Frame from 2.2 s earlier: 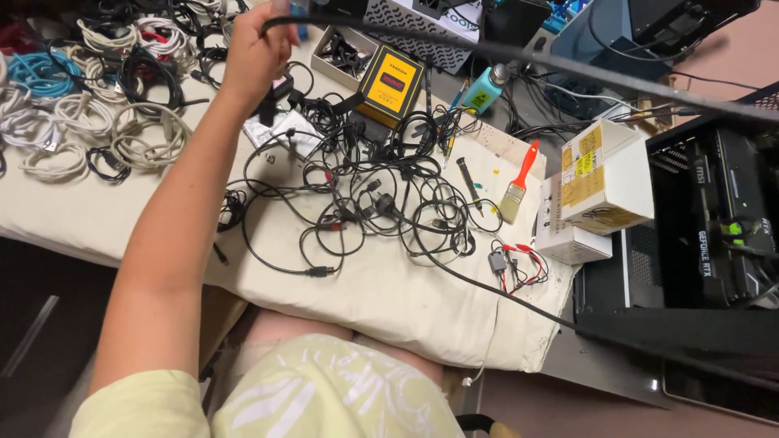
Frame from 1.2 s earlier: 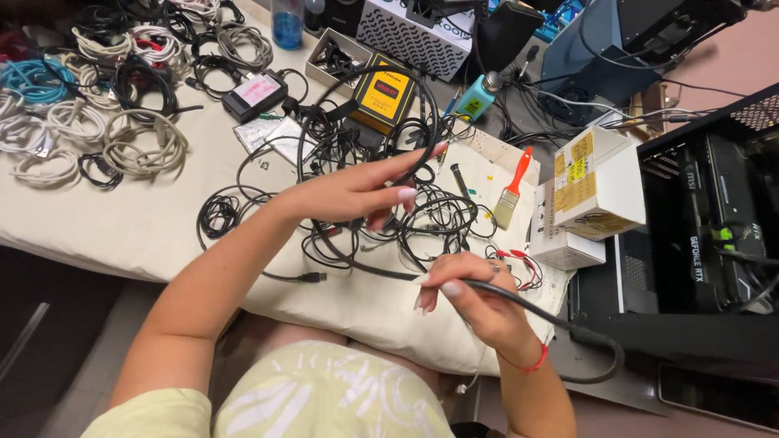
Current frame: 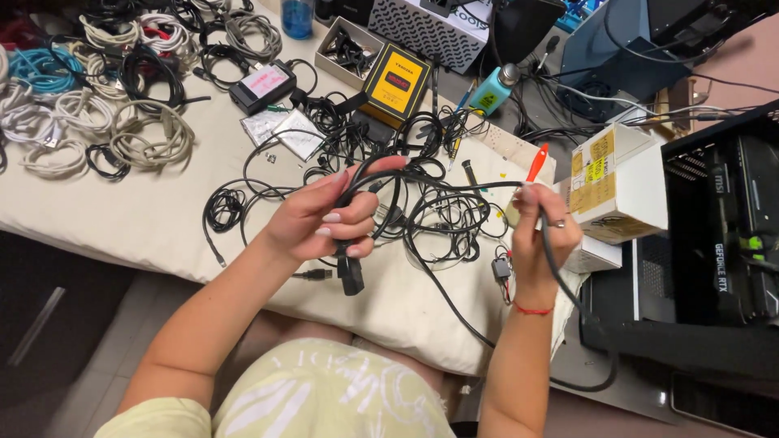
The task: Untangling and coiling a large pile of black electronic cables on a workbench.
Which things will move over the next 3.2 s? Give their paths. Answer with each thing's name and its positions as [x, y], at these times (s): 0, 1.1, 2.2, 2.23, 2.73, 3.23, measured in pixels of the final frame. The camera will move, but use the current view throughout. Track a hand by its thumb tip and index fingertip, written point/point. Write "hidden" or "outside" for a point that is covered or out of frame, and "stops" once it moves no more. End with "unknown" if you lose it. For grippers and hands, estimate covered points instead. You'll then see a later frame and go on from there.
thick black power cord: [383, 185] [394, 207] [374, 174] [373, 174] [385, 152] [384, 198]
left hand: [349, 179]/[403, 164] [363, 171]/[407, 193] [325, 127]/[371, 127] [321, 125]/[367, 124] [365, 167]/[414, 155] [410, 237]/[400, 235]
right hand: [531, 187]/[524, 193] [499, 234]/[510, 239] [524, 244]/[530, 241] [523, 246]/[527, 243] [444, 256]/[448, 280] [417, 284]/[426, 282]

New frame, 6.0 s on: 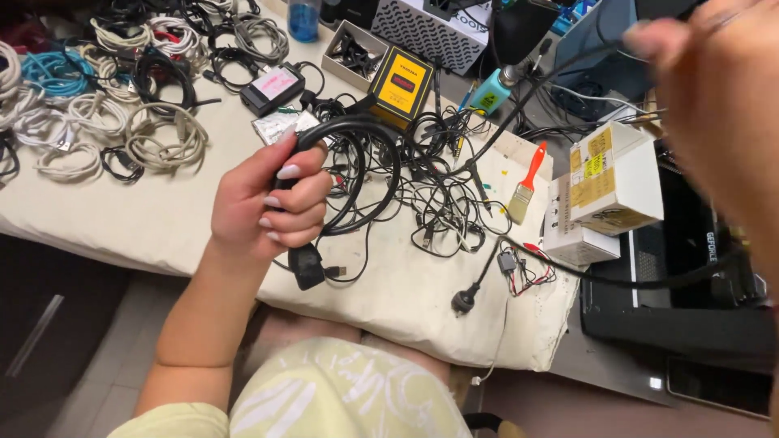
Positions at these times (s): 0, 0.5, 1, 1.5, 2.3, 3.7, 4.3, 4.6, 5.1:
thick black power cord: [347, 164] [361, 157] [327, 318] [403, 235] [406, 215] [417, 231] [294, 123] [377, 170] [410, 216]
left hand: [293, 137]/[285, 177] [315, 165]/[315, 200] [276, 317]/[262, 313] [373, 232]/[344, 248] [407, 195]/[405, 145] [386, 188]/[385, 221] [244, 123]/[272, 136] [402, 215]/[389, 202] [411, 238]/[406, 250]
right hand: [642, 41]/[692, 19] [474, 220]/[480, 241] [506, 203]/[498, 211] [446, 212]/[422, 218] [448, 206]/[418, 214] [467, 153]/[465, 159] [450, 219]/[444, 207] [401, 261]/[405, 262] [478, 201]/[470, 204]

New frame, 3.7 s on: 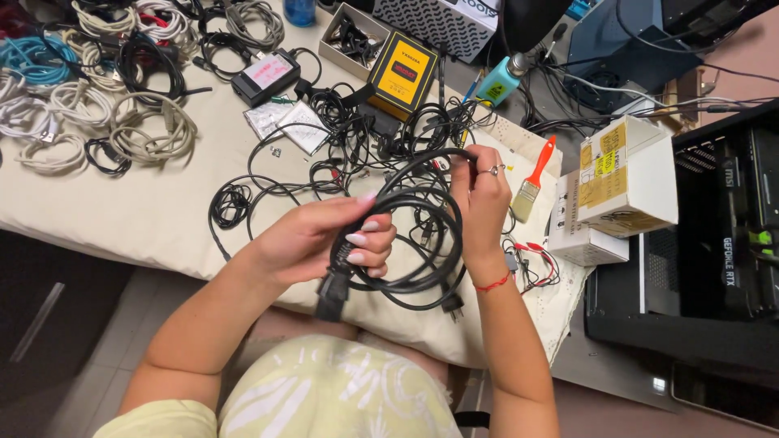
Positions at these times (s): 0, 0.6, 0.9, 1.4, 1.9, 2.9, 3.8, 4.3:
thick black power cord: [408, 237] [276, 123] [367, 171] [398, 224] [359, 198] [390, 235] [398, 211] [383, 180]
left hand: [372, 195]/[371, 230] [212, 129]/[244, 142] [390, 223]/[376, 208] [398, 249]/[393, 261] [293, 196]/[299, 212] [337, 225]/[315, 239] [400, 222]/[399, 235] [387, 205]/[377, 203]
right hand: [464, 152]/[462, 158] [448, 219]/[441, 207] [393, 266]/[398, 266] [472, 207]/[464, 210] [454, 205]/[454, 199] [445, 182]/[432, 187] [407, 223]/[398, 201] [391, 234]/[389, 224]

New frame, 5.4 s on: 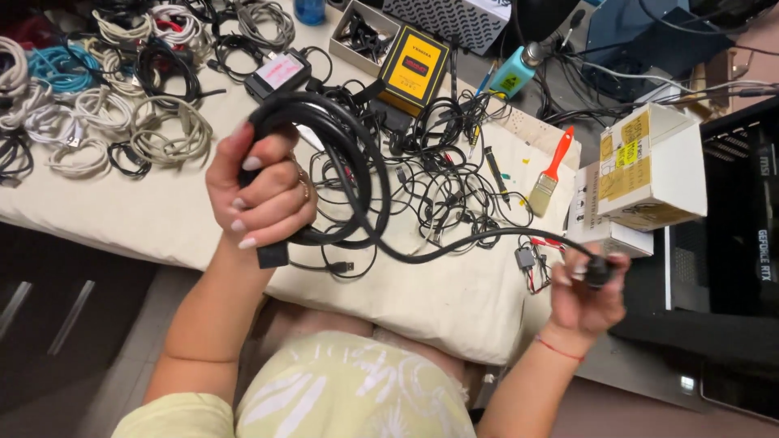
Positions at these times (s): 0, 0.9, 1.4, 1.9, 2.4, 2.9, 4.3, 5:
thick black power cord: [323, 164] [397, 224] [410, 208] [393, 172] [397, 227] [417, 259] [411, 198] [411, 206]
left hand: [239, 126]/[246, 164] [370, 193]/[346, 222] [388, 167]/[371, 196] [381, 144]/[372, 180] [415, 198]/[405, 212] [439, 258]/[411, 249] [405, 183]/[397, 187] [405, 183]/[402, 178]
right hand: [616, 285]/[618, 256] [443, 212]/[405, 211] [396, 253]/[471, 194] [372, 264]/[385, 255] [456, 250]/[485, 235] [455, 180]/[477, 171] [421, 222]/[424, 192] [412, 252]/[429, 199]

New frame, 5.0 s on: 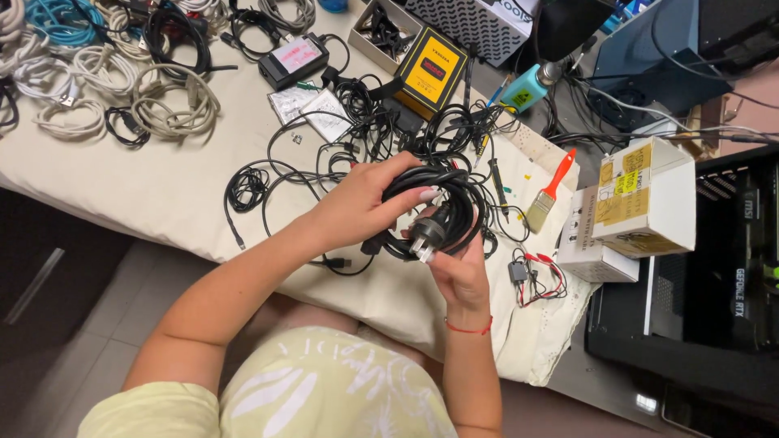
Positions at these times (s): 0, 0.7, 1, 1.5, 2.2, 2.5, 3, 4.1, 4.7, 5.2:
thick black power cord: [432, 213] [406, 216] [400, 202] [362, 193] [215, 57] [209, 36] stops
thin black lead with red clip: hidden hidden hidden [343, 146] [343, 146] [343, 146] [343, 146] [343, 146] [472, 179] [522, 219]
left hand: [430, 190]/[425, 184] [417, 204]/[407, 169] [409, 200]/[395, 157] [366, 169]/[354, 158] [195, 26]/[178, 45] outside [338, 211]/[341, 178] [420, 213]/[420, 208] [415, 193]/[417, 189] [449, 200]/[459, 214]
right hand: [423, 258]/[444, 206] [412, 261]/[413, 257] [386, 254]/[394, 243] [382, 220]/[386, 200] [378, 239]/[376, 238] [390, 259]/[389, 256] [428, 300]/[429, 296] [455, 306]/[456, 301] [473, 304]/[472, 302] [460, 241]/[464, 232]

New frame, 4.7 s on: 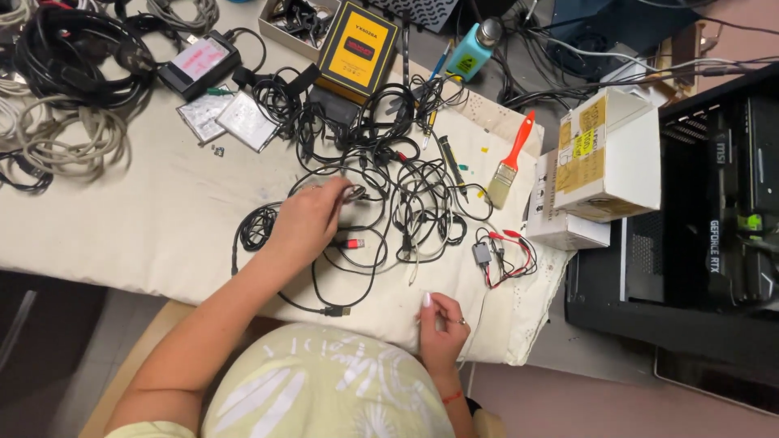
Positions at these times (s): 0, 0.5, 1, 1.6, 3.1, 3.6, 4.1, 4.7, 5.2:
thin black lead with red clip: [363, 190] [359, 258] [351, 232] [355, 222] [340, 253] [333, 251] [342, 254] [372, 276] [367, 246]
left hand: [343, 196]/[346, 191] [357, 209]/[374, 220] [316, 181]/[331, 193] [278, 168]/[292, 184] [322, 248]/[338, 252] [298, 227]/[312, 253] [343, 231]/[364, 212] [348, 252]/[343, 273] [344, 242]/[354, 262]
right hand: [428, 301]/[427, 298] [386, 247]/[392, 235] [432, 230]/[429, 235] [468, 234]/[460, 249] [385, 243]/[376, 230] [383, 250]/[377, 242] [348, 285]/[340, 275] [421, 273]/[415, 271] [411, 221]/[397, 236]

